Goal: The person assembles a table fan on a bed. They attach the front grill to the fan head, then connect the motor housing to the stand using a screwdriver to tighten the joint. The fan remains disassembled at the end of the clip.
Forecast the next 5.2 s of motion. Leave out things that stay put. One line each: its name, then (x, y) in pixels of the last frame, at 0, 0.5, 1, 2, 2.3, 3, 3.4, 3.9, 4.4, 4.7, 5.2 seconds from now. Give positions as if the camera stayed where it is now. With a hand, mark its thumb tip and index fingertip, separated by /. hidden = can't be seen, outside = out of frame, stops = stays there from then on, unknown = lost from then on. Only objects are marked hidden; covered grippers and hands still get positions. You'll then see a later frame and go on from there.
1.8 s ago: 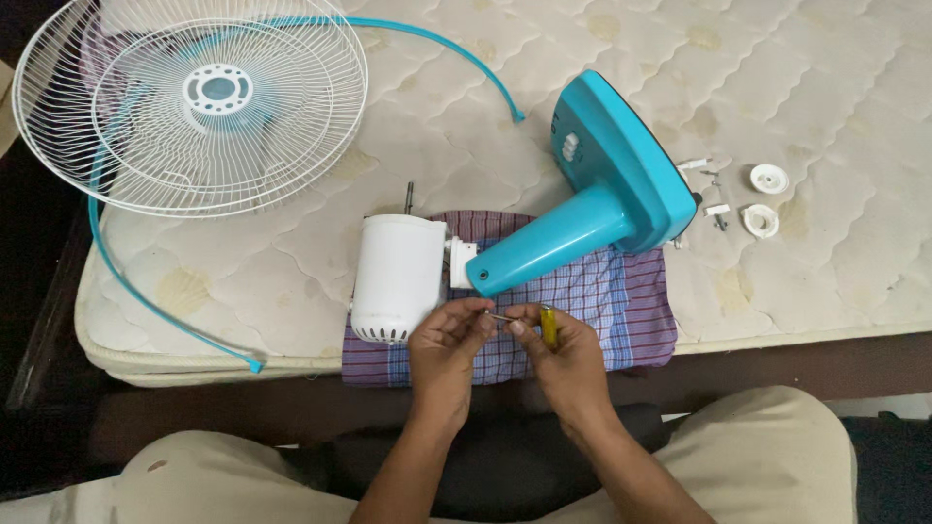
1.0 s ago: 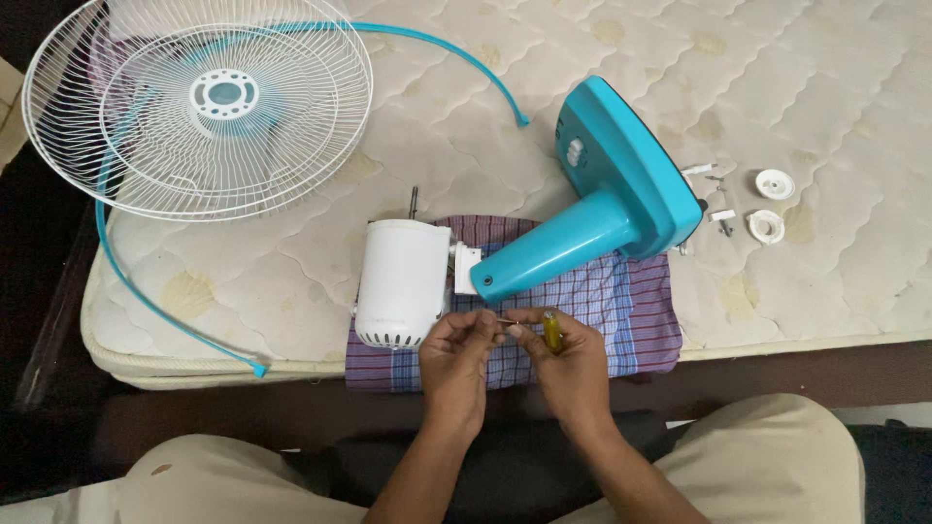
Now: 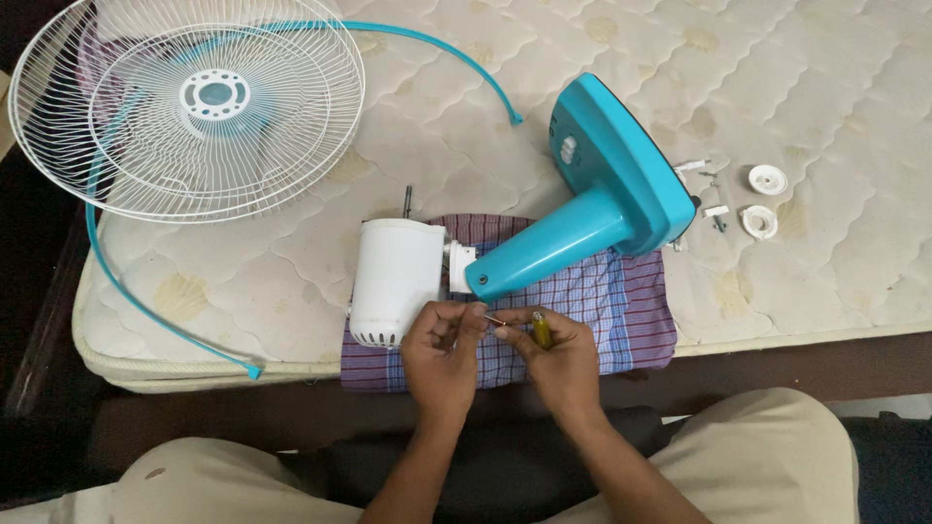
left hand: (479, 309)/(475, 314) (476, 308)/(474, 301) (486, 315)/(487, 296) (497, 315)/(490, 305) (498, 314)/(485, 303) (493, 310)/(487, 305) (491, 310)/(491, 308) (483, 308)/(489, 304) (478, 306)/(490, 312) (477, 306)/(490, 306) (474, 306)/(490, 316)

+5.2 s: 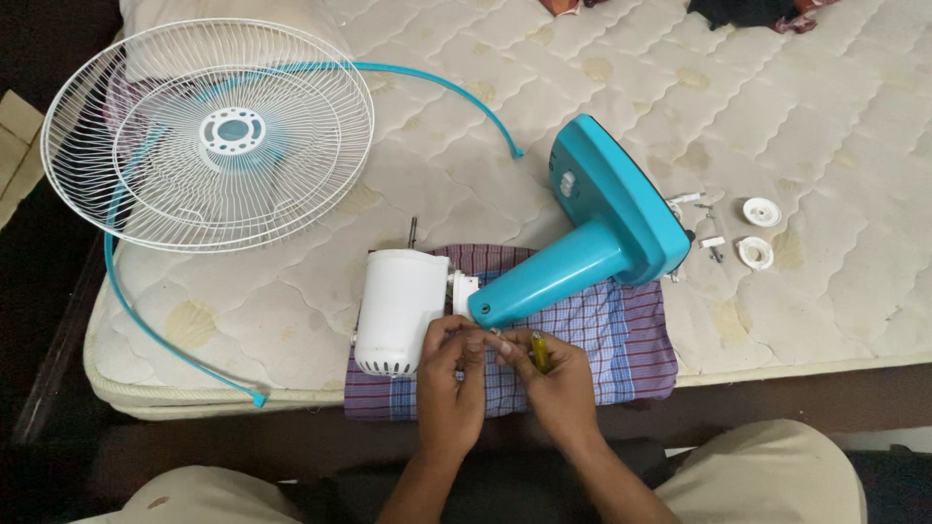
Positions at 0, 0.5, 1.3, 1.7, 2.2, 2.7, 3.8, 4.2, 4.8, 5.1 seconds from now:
yellow-handled screwdriver: (540, 352) (540, 353) (538, 353) (541, 352) (536, 356) (536, 353) (553, 347) (668, 316) (796, 304) (794, 299)
long metal bolt: (494, 333) (493, 337) (492, 335) (495, 336) hidden hidden (496, 341) (585, 324) (727, 283) (734, 247)
left hand: (480, 335)/(495, 344) (479, 334)/(489, 340) (499, 343)/(497, 340) (493, 337)/(490, 337) (506, 346)/(497, 336) (504, 348)/(498, 335) (495, 348)/(493, 338) (603, 343)/(598, 332) (761, 293)/(754, 289) (769, 249)/(755, 246)
right hand: (501, 347)/(495, 340) (501, 350)/(496, 342) (501, 349)/(496, 341) (501, 347)/(498, 340) (503, 353)/(499, 345) (500, 350)/(497, 338) (514, 339)/(511, 324) (619, 312)/(622, 300) (771, 292)/(765, 277) (770, 299)/(785, 261)

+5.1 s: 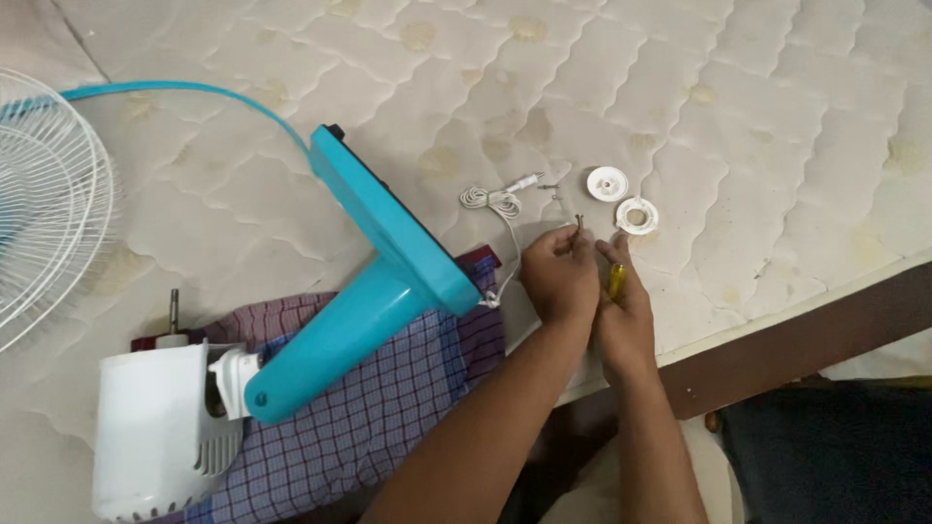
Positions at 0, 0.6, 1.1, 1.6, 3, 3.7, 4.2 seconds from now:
yellow-handled screwdriver: (616, 279) (620, 278) (540, 320) (380, 370) (323, 378) (295, 368) (277, 350)
long metal bolt: (580, 223) (567, 205) stops
white fan motor housing: (165, 431) (165, 431) (165, 431) (147, 401) (164, 395) (147, 401) (49, 383)
teal fan stand with base: (384, 277) (384, 277) (384, 277) (384, 277) (351, 278) (370, 271) (367, 260)
left hand: (586, 232)/(576, 228) (601, 265)/(594, 245) (428, 315)/(416, 280) (179, 449)/(76, 414) (232, 438)/(77, 413) (204, 436)/(61, 425) (89, 396)/outside
right hand: (594, 285)/(604, 241) (596, 267)/(598, 246) (504, 295)/(494, 286) (383, 321)/(359, 351) (290, 393)/(285, 353) (301, 368)/(255, 341) (290, 354)/(226, 321)

